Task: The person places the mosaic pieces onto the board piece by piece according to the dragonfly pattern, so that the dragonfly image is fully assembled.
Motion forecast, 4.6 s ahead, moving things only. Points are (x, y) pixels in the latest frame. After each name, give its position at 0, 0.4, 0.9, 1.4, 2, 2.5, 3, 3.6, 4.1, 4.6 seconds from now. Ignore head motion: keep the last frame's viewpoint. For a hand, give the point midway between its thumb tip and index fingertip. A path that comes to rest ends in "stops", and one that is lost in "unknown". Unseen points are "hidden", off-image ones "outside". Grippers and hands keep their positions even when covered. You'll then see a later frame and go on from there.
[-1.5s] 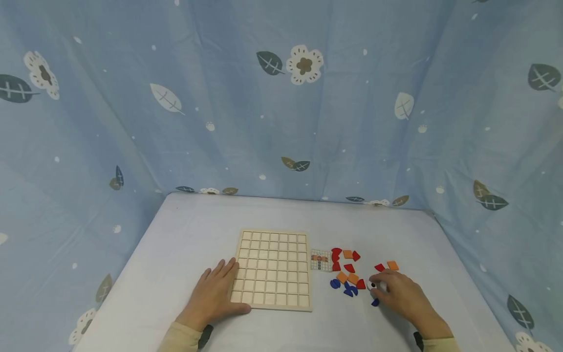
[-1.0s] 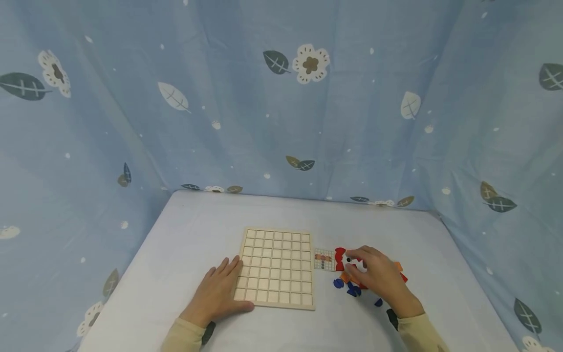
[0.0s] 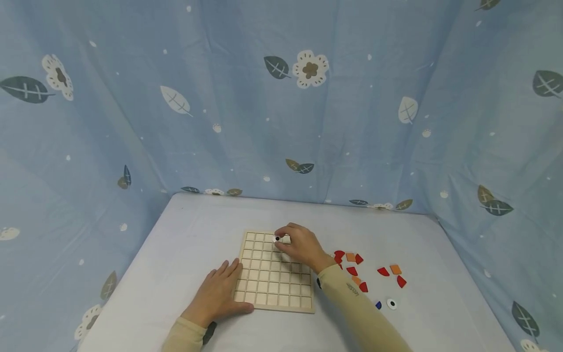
right hand: (273, 242) (265, 246) (264, 248) (265, 248) (274, 245) (324, 268) (384, 287) (393, 313) stops

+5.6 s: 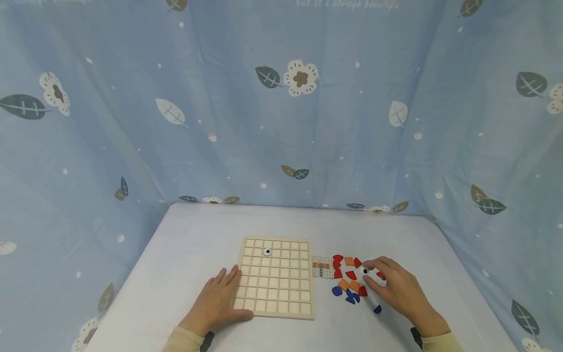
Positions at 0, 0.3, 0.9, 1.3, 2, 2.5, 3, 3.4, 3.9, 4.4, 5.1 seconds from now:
white eye mosaic piece: (365, 271) (346, 259) (311, 248) (287, 234) (279, 247) (277, 250) stops
right hand: (364, 277) (343, 264) (308, 251) (285, 238) (275, 252) (274, 254) (273, 256) (277, 252) (313, 249) (348, 259) (357, 267)

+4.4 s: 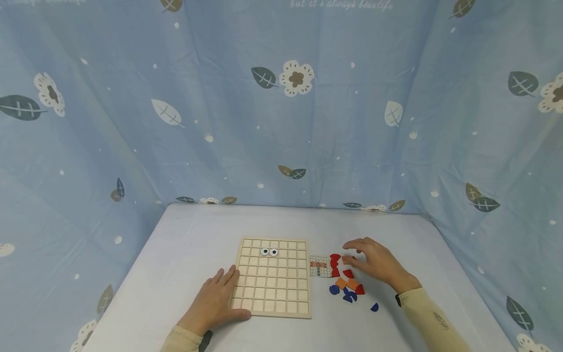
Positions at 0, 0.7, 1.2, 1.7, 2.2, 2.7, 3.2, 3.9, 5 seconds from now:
red quarter-circle mosaic piece: hidden (355, 263) (356, 265) (349, 260) (326, 253) (296, 251) (268, 255) (263, 262) (262, 262)
right hand: (344, 258) (354, 266) (356, 270) (349, 265) (326, 257) (295, 255) (266, 259) (259, 265) (259, 266)

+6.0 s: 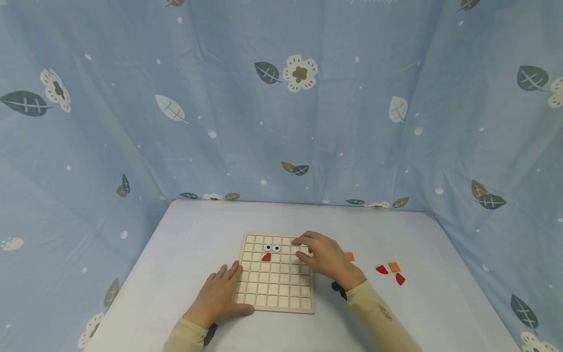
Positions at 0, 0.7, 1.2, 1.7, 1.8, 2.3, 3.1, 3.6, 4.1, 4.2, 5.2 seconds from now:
red quarter-circle mosaic piece: (350, 270) (350, 270) (351, 270) (351, 269) (351, 269) (352, 269) (325, 257) (298, 255) (273, 260) (269, 261) (265, 266)
right hand: (292, 251) (336, 262) (351, 274) (351, 274) (350, 275) (351, 275) (323, 262) (295, 261) (269, 264) (266, 265) (261, 271)

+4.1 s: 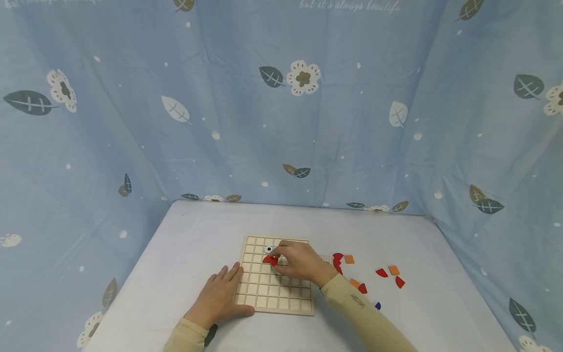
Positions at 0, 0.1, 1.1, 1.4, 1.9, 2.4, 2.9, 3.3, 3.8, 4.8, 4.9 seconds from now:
right hand: (270, 265) (267, 265) (262, 272) (261, 271) (261, 272) (272, 263) (318, 256) (355, 267) (392, 277) (400, 293) (401, 293)

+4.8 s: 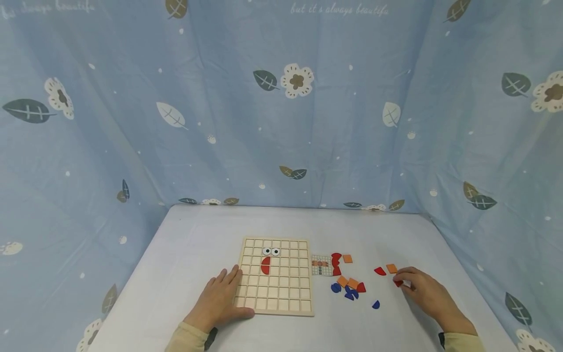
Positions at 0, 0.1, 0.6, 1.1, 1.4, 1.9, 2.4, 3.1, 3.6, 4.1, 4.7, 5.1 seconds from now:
red quarter-circle mosaic piece: (398, 283) (399, 283) (388, 285) (386, 285) (386, 285) (371, 276) (333, 267) (290, 254) (276, 255) (276, 258) stops
right hand: (398, 291) (399, 291) (388, 293) (385, 292) (385, 292) (369, 280) (329, 271) (286, 257) (271, 260) stops

